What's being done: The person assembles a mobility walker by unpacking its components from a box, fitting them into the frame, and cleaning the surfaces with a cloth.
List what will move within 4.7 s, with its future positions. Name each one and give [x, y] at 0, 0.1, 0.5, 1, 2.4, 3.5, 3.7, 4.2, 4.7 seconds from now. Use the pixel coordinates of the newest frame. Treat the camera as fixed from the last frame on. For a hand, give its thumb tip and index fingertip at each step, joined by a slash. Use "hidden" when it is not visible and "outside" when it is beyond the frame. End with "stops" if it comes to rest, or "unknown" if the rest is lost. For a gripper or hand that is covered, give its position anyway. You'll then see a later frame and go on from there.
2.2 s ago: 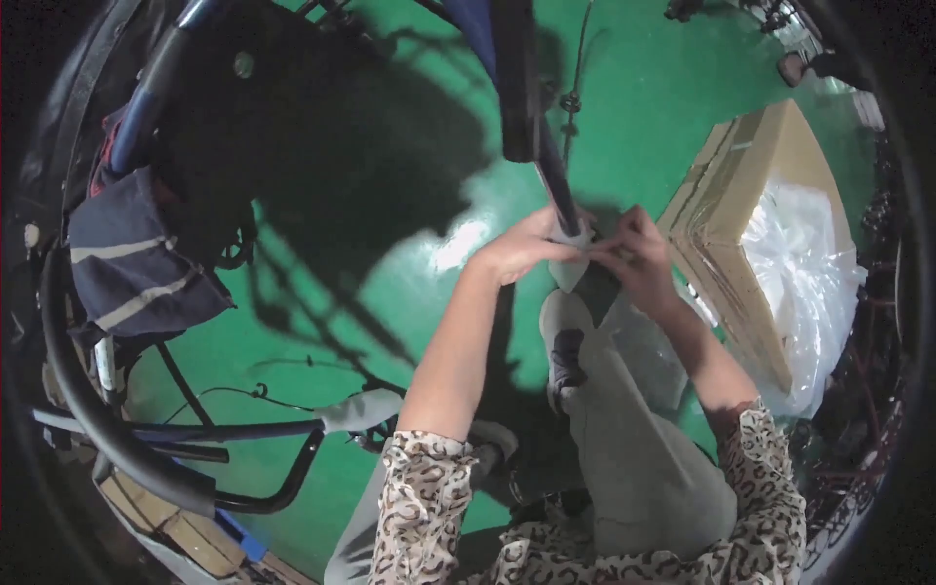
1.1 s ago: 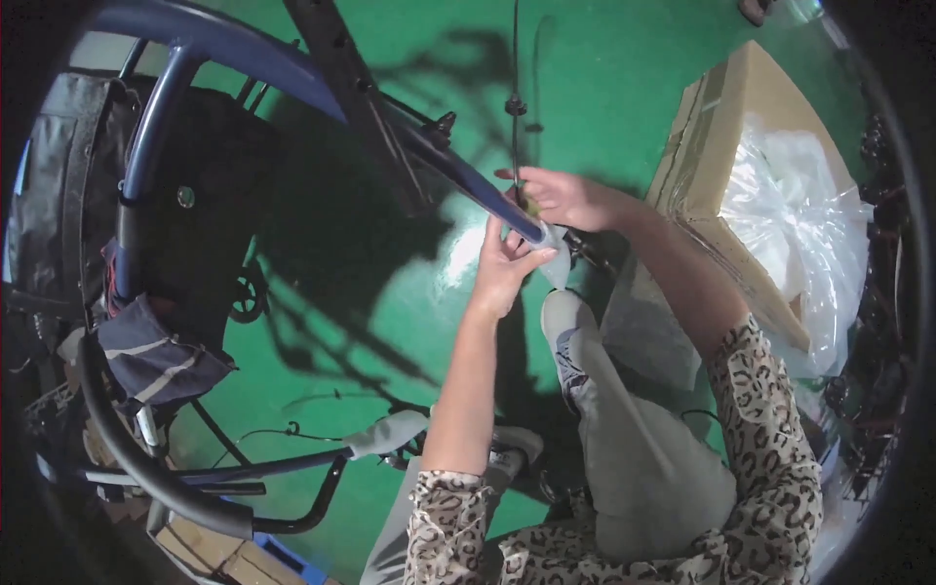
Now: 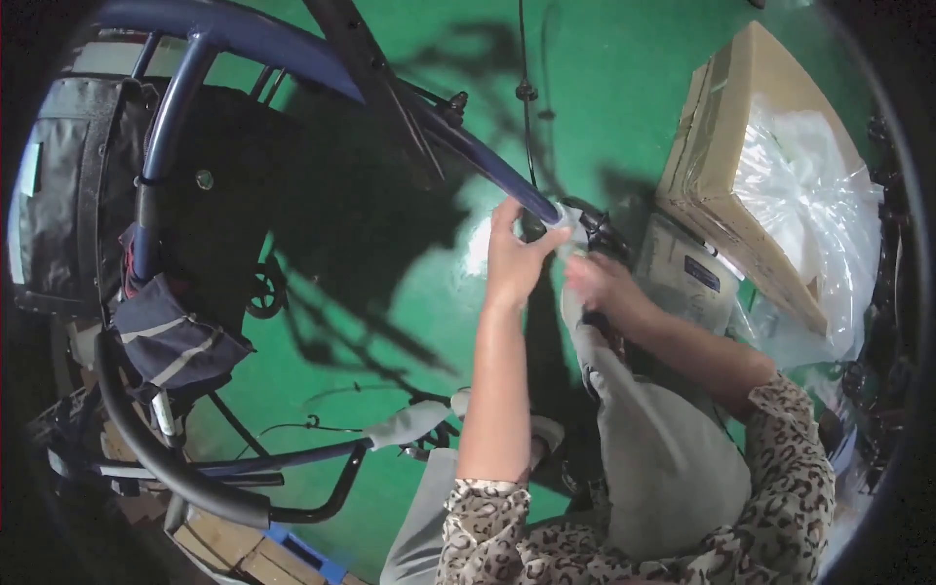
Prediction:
small yellowish tape roll: hidden hidden hidden [534, 228] hidden hidden hidden [643, 206] [643, 206]
left hand: [559, 227]/[538, 209] [565, 230]/[551, 208] [533, 211]/[534, 199] [526, 259]/[516, 248] [591, 265]/[567, 251] [581, 216]/[561, 216] [581, 223]/[554, 219] [500, 403]/[494, 380] [461, 558]/[458, 534]
right hand: [575, 259]/[566, 271] [601, 235]/[601, 253] [523, 186]/[536, 203] [576, 213]/[569, 201] [616, 250]/[609, 236] [624, 216]/[620, 190] [672, 248]/[668, 217] [799, 234]/[798, 223] [793, 242]/[793, 218]

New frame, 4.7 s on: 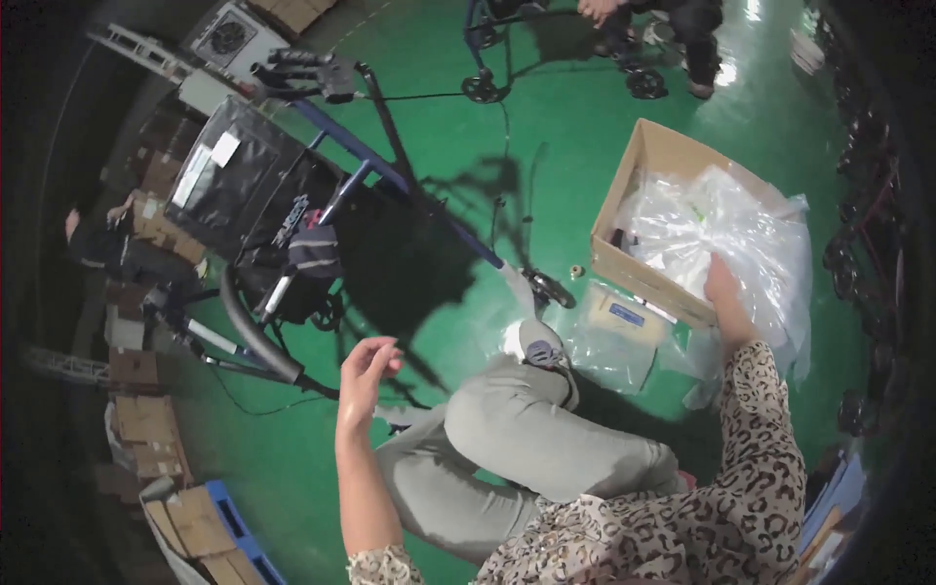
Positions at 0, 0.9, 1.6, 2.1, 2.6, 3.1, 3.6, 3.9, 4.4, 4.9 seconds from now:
clear plastic sleeve: hidden hidden hidden hidden hidden hidden hidden [607, 193] [350, 373] [326, 430]
left hand: [390, 346]/[394, 341] [378, 373]/[380, 369] [392, 359]/[392, 353] [397, 355]/[400, 346] [399, 350]/[402, 341] [420, 354]/[421, 341] [414, 366]/[414, 350] [428, 348]/[427, 327] [349, 391]/[332, 352] [340, 446]/[344, 451]
right hand: [714, 277]/[713, 259] [640, 267]/[639, 266] [623, 224]/[621, 231] [637, 192]/[637, 197] [633, 203]/[635, 207] [640, 183]/[640, 191] [636, 179]/[639, 186] [602, 173]/[602, 176] [358, 377]/[361, 368] [331, 436]/[338, 426]

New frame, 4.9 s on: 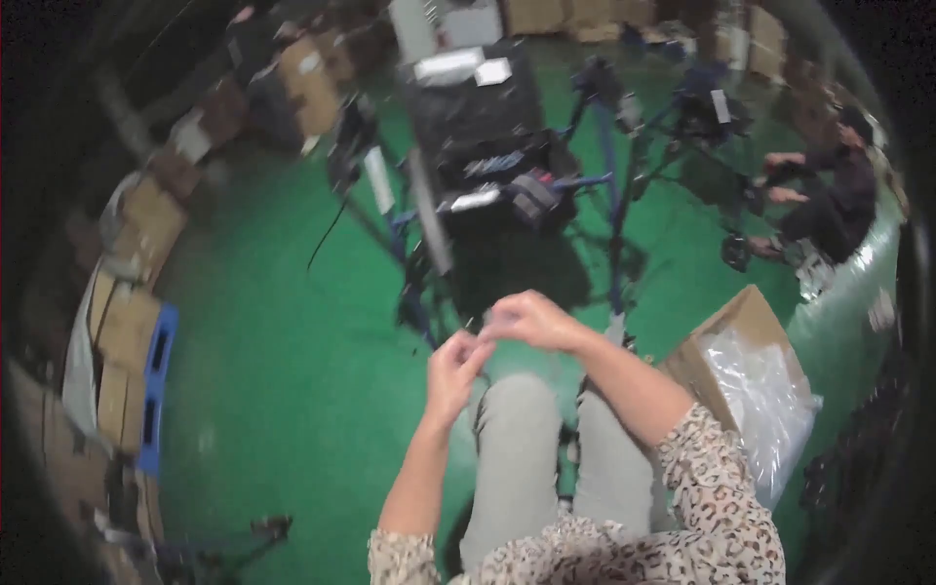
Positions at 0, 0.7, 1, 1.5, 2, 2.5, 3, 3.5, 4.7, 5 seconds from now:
clear plastic sleeve: [481, 331] [451, 343] [453, 341] [450, 335] [448, 354] [421, 336] [407, 325] [414, 338] [423, 340] [410, 333]
clear plastic sleeve: hidden [481, 320] [475, 311] [477, 316] [444, 275] [417, 243] [352, 181] hidden [333, 185] [331, 185]
black walker handle with brake: [355, 193] [355, 193] [355, 193] [355, 193] [355, 193] [355, 193] [355, 193] [334, 228] stops
left hand: [481, 352]/[478, 359] [448, 360]/[447, 351] [452, 352]/[453, 347] [441, 344]/[442, 337] [461, 346]/[449, 350] [437, 327]/[422, 354] [421, 313]/[409, 340] [428, 325]/[419, 349] [407, 299]/[418, 308] [388, 309]/[407, 307]
right hand: [490, 337]/[497, 334] [462, 339]/[460, 327] [465, 332]/[467, 320] [464, 333]/[464, 327] [452, 345]/[462, 350] [418, 254]/[415, 214] [360, 173]/[339, 156] [342, 171]/[324, 160] stops

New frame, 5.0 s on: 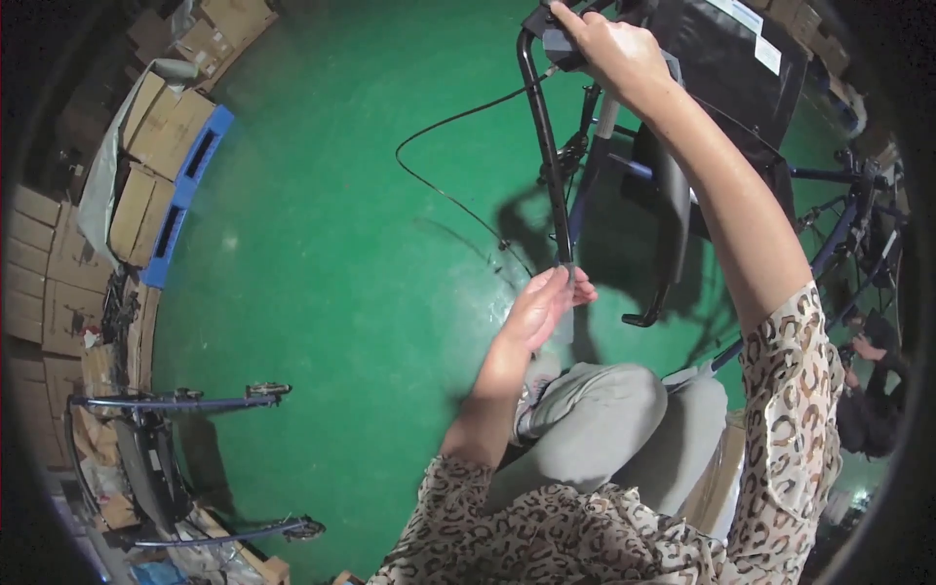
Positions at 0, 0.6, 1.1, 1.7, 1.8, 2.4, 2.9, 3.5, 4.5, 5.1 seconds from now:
clear plastic sleeve: [566, 312] [572, 291] [560, 237] [588, 229] [588, 229] [575, 199] [601, 204] [622, 210] [614, 201] [563, 166]
clear plastic sleeve: [559, 44] [563, 40] [559, 41] [572, 39] [572, 39] [573, 42] [725, 301] hidden hidden [748, 383]
black walker handle with brake: [538, 110] [534, 110] [534, 104] [544, 113] [544, 113] [535, 113] [556, 126] [576, 141] [573, 132] [546, 107]
left hand: [554, 263]/[577, 272] [542, 220]/[578, 234] [551, 267]/[581, 275] [529, 113]/[559, 116] [526, 104]/[554, 107] [493, 53]/[529, 60] [643, 273]/[657, 260] [691, 301]/[694, 276] [692, 294]/[695, 275] [740, 321]/[742, 297]
right hand: [582, 40]/[559, 0] [585, 52]/[568, 11] [577, 61]/[568, 10] [588, 75]/[569, 10] [586, 76]/[569, 13] [579, 75]/[563, 13] [734, 308]/[739, 293] [709, 347]/[711, 338] [695, 342]/[697, 330] [789, 343]/[780, 300]

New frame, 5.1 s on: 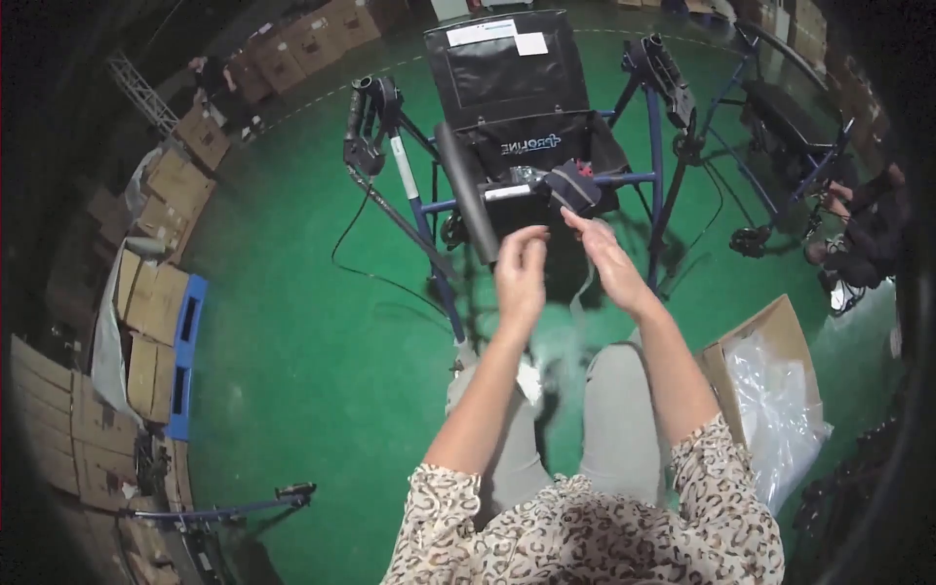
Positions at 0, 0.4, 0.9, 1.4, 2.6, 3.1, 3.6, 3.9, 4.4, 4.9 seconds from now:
clear plastic sleeve: [584, 285] [623, 238] [620, 224] [620, 217] [609, 235] [643, 281] [663, 297] stops
left hand: [535, 247]/[532, 231] [622, 245]/[619, 234] [618, 242]/[607, 239] [611, 234]/[609, 239] [626, 238]/[609, 253] [655, 281]/[632, 287] [674, 285]/[652, 292] [682, 273]/[664, 288] [682, 276]/[664, 290] [681, 267]/[667, 279]
right hand: [590, 232]/[569, 211] [629, 225]/[623, 218] [627, 225]/[631, 226] [632, 217]/[636, 213] [674, 134]/[671, 85] [680, 115]/[678, 79] stops

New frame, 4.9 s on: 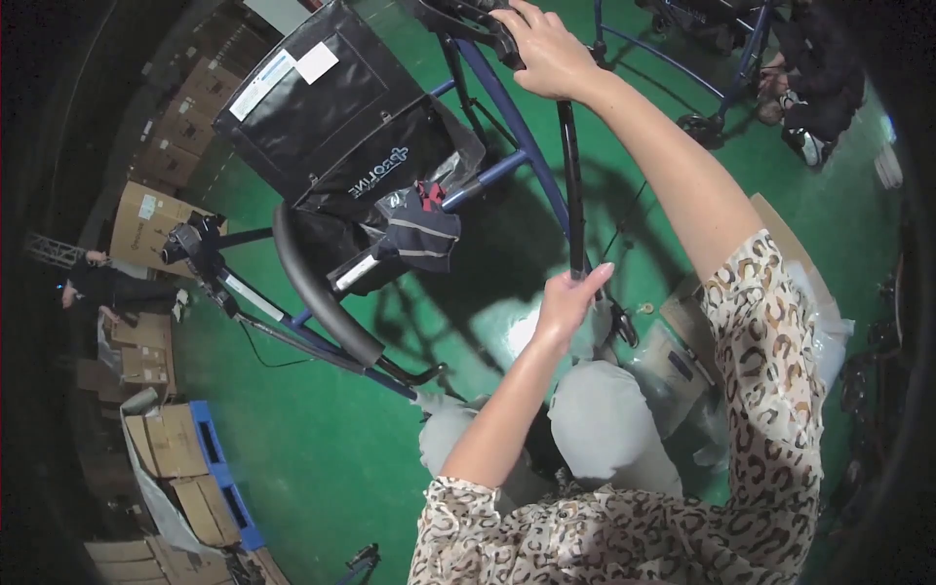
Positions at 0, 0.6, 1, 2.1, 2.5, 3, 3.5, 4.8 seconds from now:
clear plastic sleeve: [591, 310] [578, 280] [561, 267] [560, 261] [560, 224] [565, 196] [576, 176] [608, 149]
black walker handle with brake: [567, 129] [569, 129] [561, 129] [559, 141] [559, 144] [559, 113] [564, 95] [589, 83]
left hand: [602, 270]/[588, 292] [561, 247]/[588, 259] [547, 205]/[573, 220] [543, 122]/[578, 147] [548, 261]/[574, 289] [552, 239]/[574, 263] [568, 237]/[588, 262] [630, 242]/[636, 232]
right hand: [527, 68]/[492, 14] [525, 68]/[493, 14] [528, 66]/[497, 16] [518, 64]/[495, 18] [521, 64]/[497, 15] [557, 143]/[571, 100] [577, 109]/[563, 134] [633, 271]/[634, 264]

